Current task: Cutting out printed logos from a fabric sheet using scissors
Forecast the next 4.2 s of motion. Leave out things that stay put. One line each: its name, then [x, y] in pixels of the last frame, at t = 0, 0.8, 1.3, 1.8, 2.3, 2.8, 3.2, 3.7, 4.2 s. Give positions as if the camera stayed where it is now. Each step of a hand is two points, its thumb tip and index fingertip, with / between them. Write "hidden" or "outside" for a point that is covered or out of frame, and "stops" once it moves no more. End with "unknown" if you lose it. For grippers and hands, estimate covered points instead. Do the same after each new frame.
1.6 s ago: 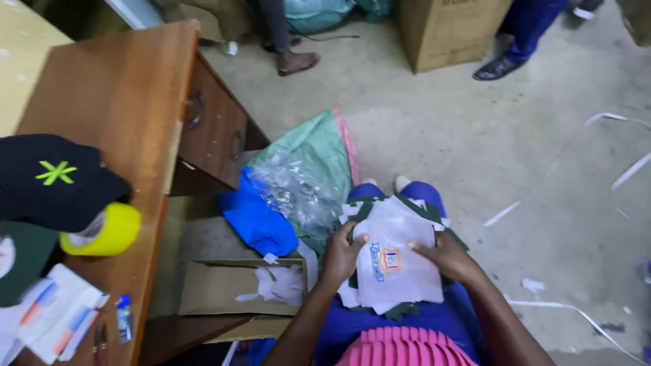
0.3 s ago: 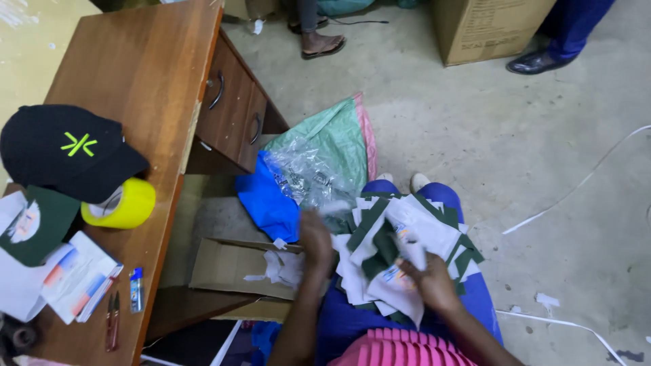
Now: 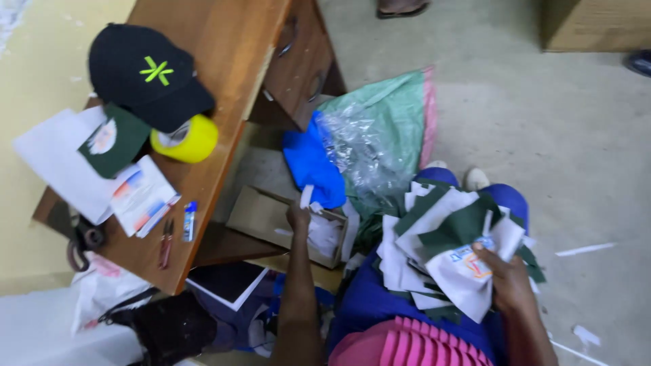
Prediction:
green logo fabric piece with white backing: [471, 256] [476, 224] [466, 265] [481, 240] [489, 248] [529, 220] [521, 223] [498, 243] [491, 245]
long white backing strip: hidden hidden hidden hidden hidden [475, 365] [325, 194] [315, 214] hidden
left hand: [306, 202]/[301, 199] [433, 228]/[423, 231] [445, 243]/[446, 245] [450, 229]/[442, 225] [473, 234]/[457, 238] [471, 333]/[476, 338] [329, 187]/[326, 185] [334, 217]/[336, 216] [353, 200]/[352, 195]
right hand: [475, 247]/[477, 247] [498, 232]/[473, 217] [442, 276]/[471, 248] [475, 225]/[481, 225] [464, 234]/[481, 227] [521, 215]/[523, 214] [522, 225]/[522, 219] [500, 245]/[500, 240] [490, 240]/[491, 234]

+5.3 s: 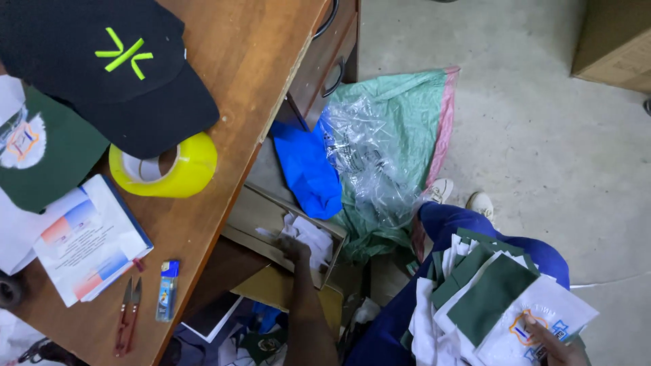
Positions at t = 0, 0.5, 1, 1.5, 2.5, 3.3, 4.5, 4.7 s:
large black-handled scissors: [8, 289] [8, 289] [8, 289] [8, 289] [8, 289] [8, 289] [8, 289] outside
green logo fabric piece with white backing: [517, 313] [526, 300] [534, 363] [516, 346] [533, 351] [520, 341] [502, 287] [503, 288]
left hand: [295, 226]/[285, 222] [448, 283]/[452, 284] [497, 333]/[475, 328] [476, 332]/[476, 317] outside/[532, 360] [504, 358]/[505, 361] [106, 338]/[97, 333] [6, 286]/outside
right hand: [525, 320]/[526, 317] [557, 313]/[537, 294] outside [507, 350]/[509, 348] [520, 350]/outside [489, 319]/[492, 341] [488, 292]/[484, 302] [490, 295]/[484, 300]

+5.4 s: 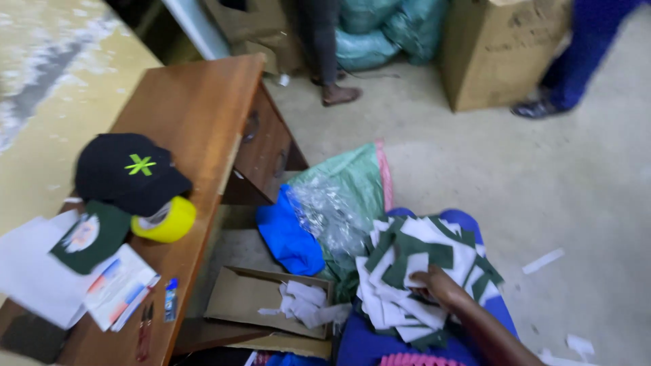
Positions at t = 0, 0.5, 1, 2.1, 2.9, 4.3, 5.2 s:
large black-handled scissors: [230, 333] [375, 338] [371, 320] [390, 276] [394, 253] [390, 260] [378, 254]
left hand: [404, 266]/[395, 259] outside [352, 353]/[363, 361] [385, 300]/[386, 309] [411, 288]/[402, 281] [403, 294]/[397, 290] [394, 289]/[390, 284]
right hand: [409, 268]/[410, 271] [416, 269]/[422, 273] [410, 265]/[406, 272] [412, 281]/[411, 278] [415, 275]/[432, 290] [461, 270]/[449, 266] [409, 251]/[412, 256]

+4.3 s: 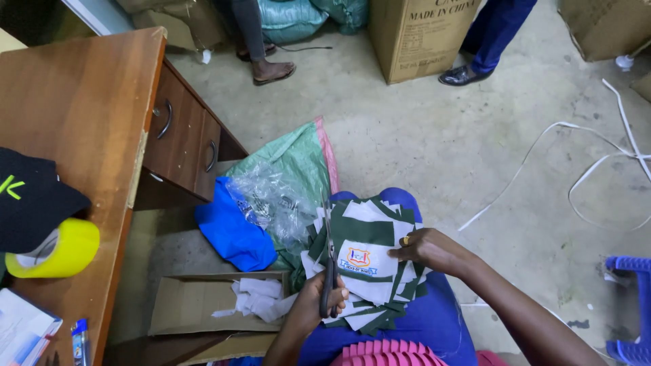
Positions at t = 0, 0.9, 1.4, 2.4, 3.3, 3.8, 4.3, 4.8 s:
large black-handled scissors: [331, 259] [318, 256] [330, 222] [327, 219] [313, 300] [313, 294] [303, 276] [281, 240]
green logo fabric piece with white backing: [364, 252] [356, 247] [358, 238] [359, 242] [357, 244] [353, 250] [346, 249] [317, 236]
left hand: [347, 292]/[341, 288] [337, 289]/[334, 284] [338, 254]/[325, 252] [326, 247]/[317, 237] [302, 341]/[305, 350] [315, 318]/[313, 326] [313, 281]/[311, 289] [291, 250]/[287, 246]
right hand: [400, 256]/[389, 254] [350, 244]/[354, 248] [352, 235]/[360, 241] [347, 234]/[349, 245] [348, 238]/[353, 249] [342, 255]/[356, 267] [337, 261]/[345, 272] [386, 258]/[374, 242]

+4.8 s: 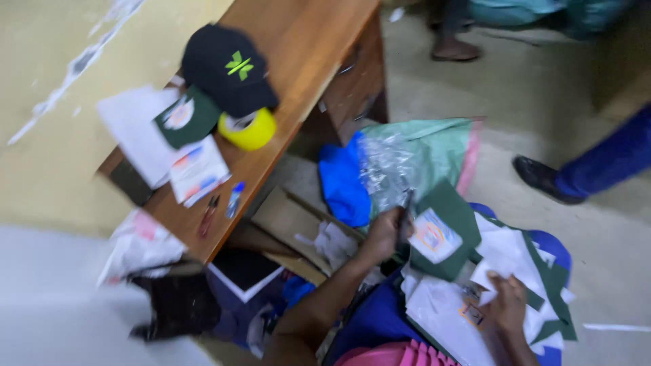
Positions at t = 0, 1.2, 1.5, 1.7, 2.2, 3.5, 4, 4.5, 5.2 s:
large black-handled scissors: [406, 216] [373, 262] [374, 227] [360, 223] [315, 229] [305, 215] [405, 230] [393, 234] [431, 249]
green logo fabric piece with white backing: [440, 232] [183, 131] stops
green logo fabric piece with white backing: [466, 315] [466, 315] [466, 315] [466, 315] [459, 303] [505, 300] [470, 266] [464, 270] [488, 275]
white backing scrap: [486, 277] [419, 264] [392, 253] [378, 255] [322, 228] hidden hidden hidden hidden
left hand: [410, 230]/[408, 224] [378, 252]/[392, 257] [396, 262]/[404, 250] [384, 255]/[381, 249] [330, 238]/[319, 238] [320, 223]/[313, 233] [427, 268]/[426, 266] [406, 253]/[409, 254] [438, 275]/[440, 267]
right hand: [489, 295]/[486, 273] [422, 266]/[415, 263] [391, 266]/[389, 247] [378, 273]/[381, 240] [431, 269]/[417, 259] [535, 323]/[542, 329] [459, 272]/[455, 284] [457, 271]/[461, 289] [425, 273]/[436, 270]

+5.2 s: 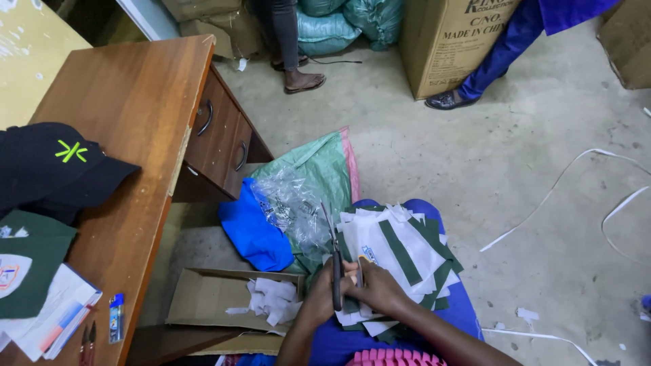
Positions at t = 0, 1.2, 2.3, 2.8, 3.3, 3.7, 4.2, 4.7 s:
large black-handled scissors: [337, 258] [318, 245] [337, 345] [343, 331] [348, 294] [338, 268] [318, 206] [297, 210]
green logo fabric piece with white backing: [384, 256] [363, 254] [361, 244] [365, 245] [362, 245] [362, 247] [361, 254] [348, 245]
white backing offcut: hidden hidden hidden hidden hidden hidden [364, 282] [387, 274]
left hand: [351, 278]/[351, 269] [332, 262]/[317, 261] outside outside [357, 319]/[360, 331] [345, 281]/[349, 292] [326, 229]/[317, 221] [316, 228]/[311, 226]
right hand: [341, 282]/[350, 274] [355, 252]/[362, 262] [359, 237]/[369, 254] [363, 237]/[361, 252] [357, 243]/[357, 254] [354, 249]/[349, 249] [360, 257]/[357, 272] [393, 253]/[383, 251]

